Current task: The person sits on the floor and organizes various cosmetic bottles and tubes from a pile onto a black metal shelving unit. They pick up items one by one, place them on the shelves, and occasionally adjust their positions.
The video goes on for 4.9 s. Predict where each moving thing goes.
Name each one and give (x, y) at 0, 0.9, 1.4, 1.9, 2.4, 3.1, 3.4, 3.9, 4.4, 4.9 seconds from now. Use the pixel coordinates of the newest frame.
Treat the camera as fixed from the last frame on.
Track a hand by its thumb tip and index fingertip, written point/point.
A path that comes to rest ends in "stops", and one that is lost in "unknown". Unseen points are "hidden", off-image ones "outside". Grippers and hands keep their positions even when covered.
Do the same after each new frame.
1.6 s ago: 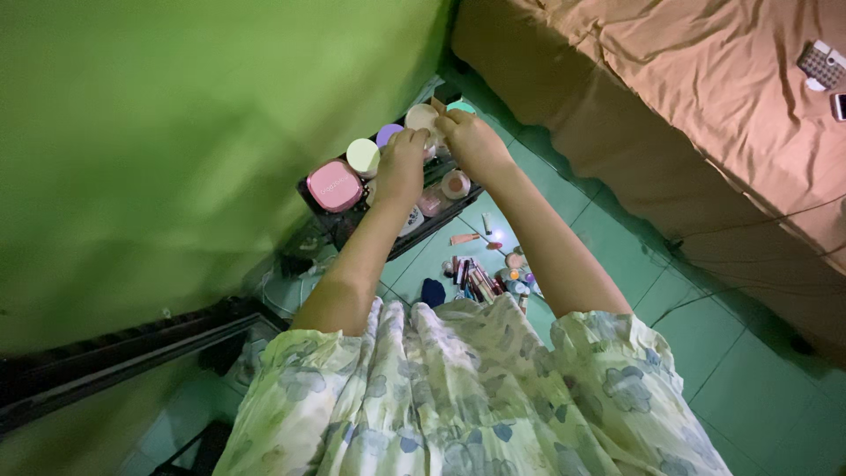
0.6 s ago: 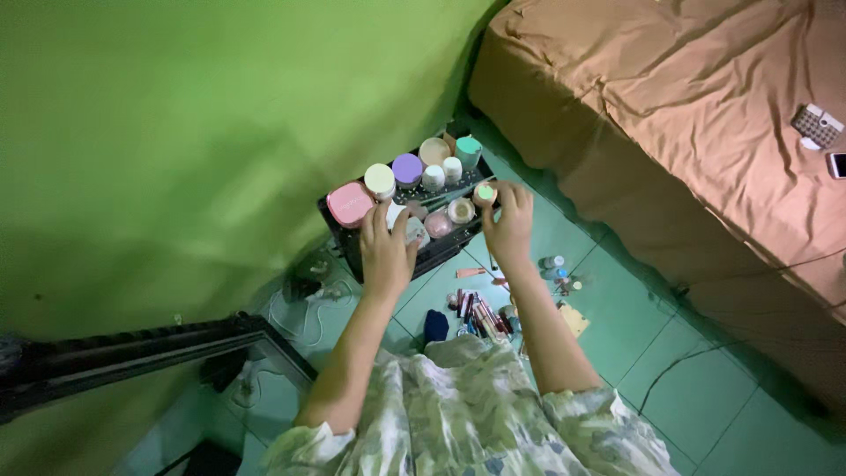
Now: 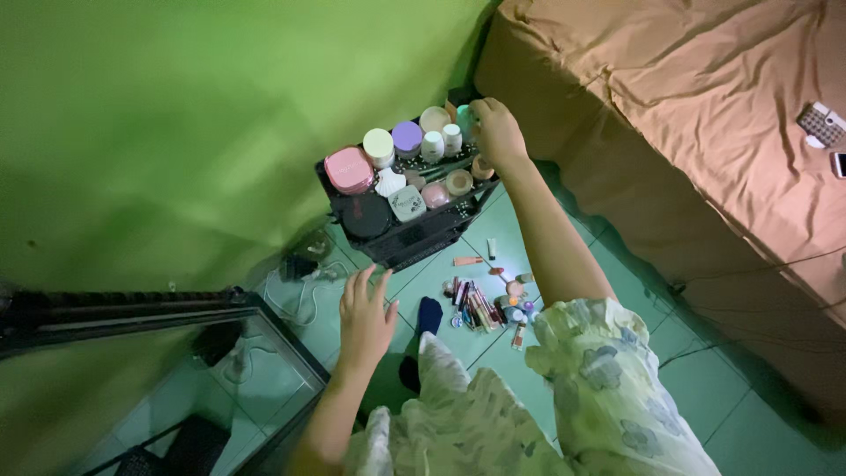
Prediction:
left hand: (396, 302)/(387, 271) (393, 311)/(383, 279) (389, 311)/(378, 282) (395, 316)/(383, 286) (444, 324)/(434, 298) (449, 329)/(439, 304) (441, 305)/(426, 276) (431, 295)/(416, 269) (435, 304)/(419, 277) (434, 306)/(422, 280)
right hand: (476, 127)/(472, 108) (477, 125)/(472, 104) (486, 136)/(486, 92) (505, 278)/(514, 258) (526, 342)/(534, 316) (518, 329)/(523, 305) (476, 304)/(480, 287) (458, 275)/(461, 268) (463, 266)/(465, 262) (478, 255)/(481, 247)

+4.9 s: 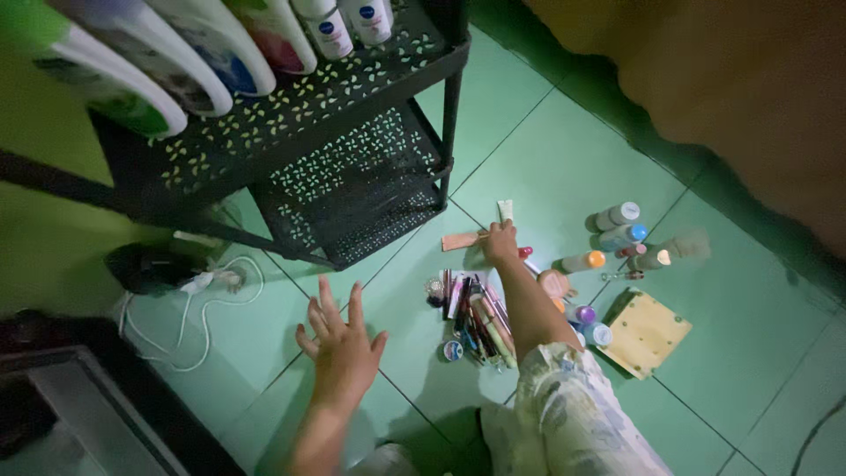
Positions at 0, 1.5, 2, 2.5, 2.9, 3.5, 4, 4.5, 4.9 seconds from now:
peach cosmetic tube: (464, 241) (460, 247) (531, 295) (544, 356) (545, 380) (511, 362) (504, 379) stops
small white tube with black cap: (506, 213) (468, 237) (547, 290) (563, 351) (557, 370) (516, 351) (513, 359) stops
white baby powder bottle with purple cap: (580, 316) (580, 316) (580, 316) (580, 316) (580, 316) (580, 316) (580, 316) (580, 316) (566, 328)
left hand: (384, 335)/(354, 285) (388, 323)/(358, 279) (371, 353)/(340, 306) (325, 373)/(294, 336) (324, 401)/(296, 367) (381, 394)/(363, 351) (384, 385)/(359, 335) (411, 397)/(406, 352) (445, 385)/(436, 338)
right hand: (481, 241)/(486, 228) (473, 253)/(479, 244) (525, 300)/(526, 305) (544, 357)/(535, 358) (535, 384)/(537, 374) (515, 368)/(527, 361) (594, 360)/(615, 352) (581, 315)/(584, 296) (553, 331)/(554, 308)

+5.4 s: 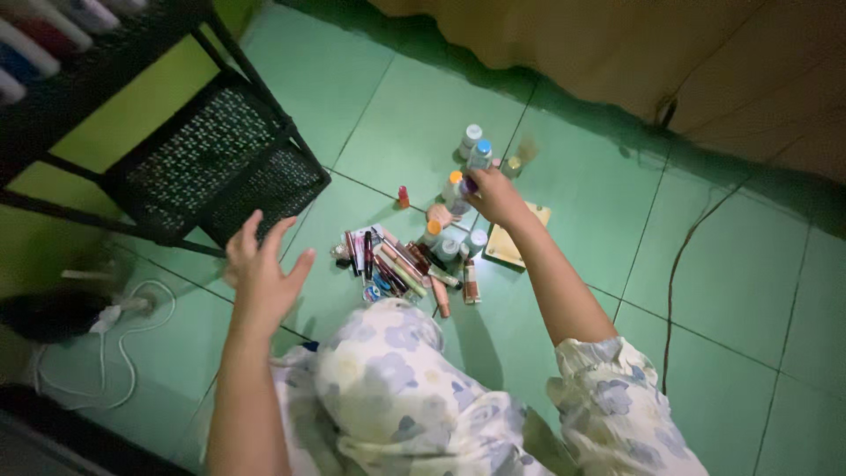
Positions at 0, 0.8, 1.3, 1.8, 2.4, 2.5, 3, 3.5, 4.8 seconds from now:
white baby powder bottle with purple cap: (461, 194) (120, 188) (96, 195) (97, 193) outside outside outside outside outside
left hand: (314, 256)/(292, 220) (225, 190)/(204, 179) (223, 192)/(186, 185) (213, 196)/(165, 192) (296, 243)/(250, 220) (290, 241)/(241, 215) (282, 237)/(231, 209) (278, 237)/(231, 211) (291, 257)/(246, 223)
right hand: (467, 195)/(466, 177) (146, 209)/(113, 120) (138, 201)/(109, 119) (132, 216)/(109, 132) outside outside outside outside (329, 233)/(336, 204)

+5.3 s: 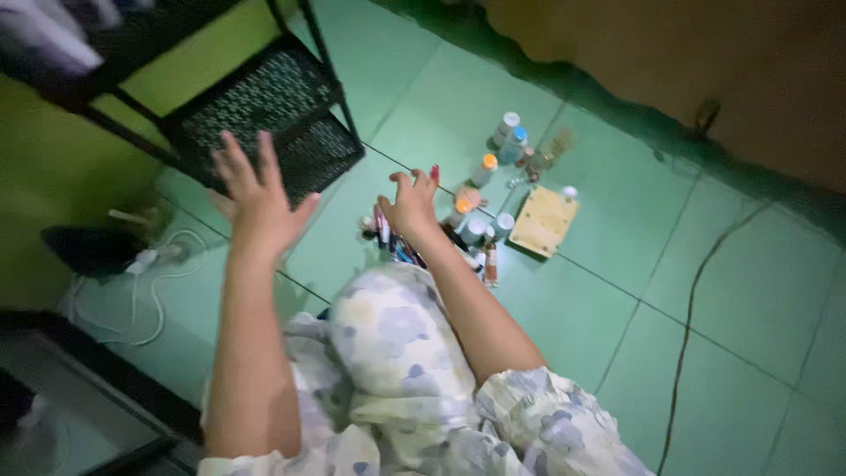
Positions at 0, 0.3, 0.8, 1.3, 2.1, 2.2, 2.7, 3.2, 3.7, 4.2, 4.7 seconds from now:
white baby powder bottle with orange cap: (457, 213) (457, 213) (457, 213) (457, 213) (457, 213) (457, 213) (457, 211) (361, 137) (156, 147) (215, 135) (198, 139)
left hand: (318, 202)/(260, 133) (326, 208)/(279, 151) (398, 221)/(380, 169) (400, 221)/(385, 172) (400, 226)/(386, 175) (399, 226)/(385, 174) (397, 223)/(381, 172) (345, 187)/(295, 128) (222, 164)/(180, 148) (267, 169)/(236, 145) (242, 177)/(190, 149)
right hand: (382, 201)/(397, 177) (486, 207)/(495, 191) (505, 229)/(526, 202) (499, 224)/(508, 200) (487, 223)/(492, 198) (478, 223)/(481, 196) (454, 212)/(449, 198) (382, 135)/(353, 89) (157, 128)/(144, 76) (224, 116)/(218, 85) (201, 124)/(201, 91)

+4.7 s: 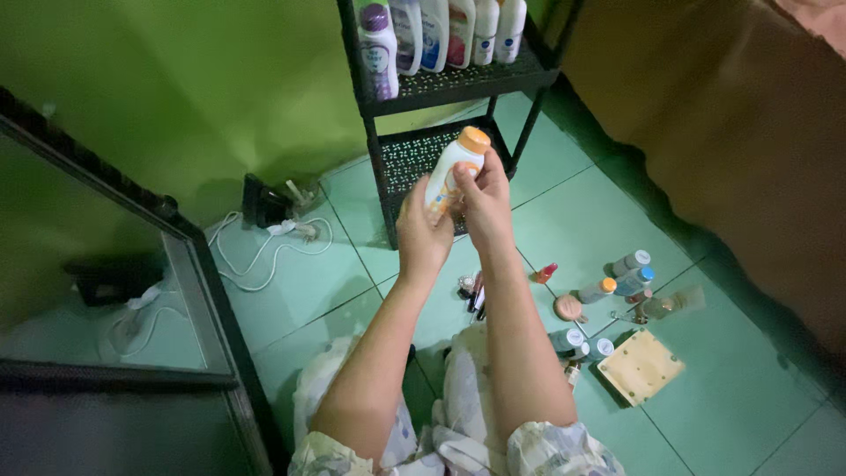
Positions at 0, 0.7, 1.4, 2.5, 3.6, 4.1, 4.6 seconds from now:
white baby powder bottle with orange cap: (455, 175) (439, 162) (430, 23) (414, 41) (411, 56) stops
left hand: (447, 211)/(428, 176) (448, 213)/(409, 162) (438, 223)/(391, 173) (434, 226)/(390, 178) (435, 227)/(394, 180) (433, 242)/(404, 198) (437, 254)/(410, 204)
right hand: (455, 165)/(462, 144) (431, 186)/(445, 161) (428, 56)/(451, 24) (418, 73)/(437, 39) (424, 93)/(445, 49) (452, 229)/(488, 180) (452, 268)/(488, 219)

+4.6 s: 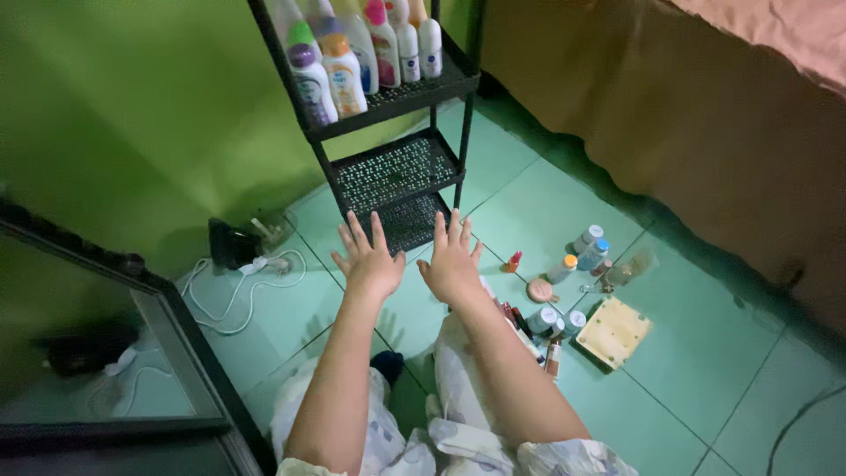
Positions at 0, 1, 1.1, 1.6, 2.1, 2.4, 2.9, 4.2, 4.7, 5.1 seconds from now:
white baby powder bottle with orange cap: (562, 270) (562, 270) (562, 270) (565, 253) (526, 191) (425, 185) (388, 192) (392, 33) (367, 51) (357, 55)
left hand: (404, 255)/(371, 213) (433, 267)/(413, 217) (429, 270)/(410, 227) (426, 267)/(406, 232) (436, 244)/(412, 214) (387, 198)/(410, 194) (419, 222)/(406, 203) (407, 235)/(374, 214) (406, 244)/(374, 218) (407, 242)/(374, 216)
right hand: (419, 265)/(443, 214) (542, 282)/(557, 265) (546, 275)/(559, 260) (561, 261)/(563, 260) (547, 211)/(527, 190) (444, 171)/(429, 150) (429, 170)/(423, 150) (408, 74)/(422, 43) (387, 85)/(400, 59) (382, 89)/(393, 63)

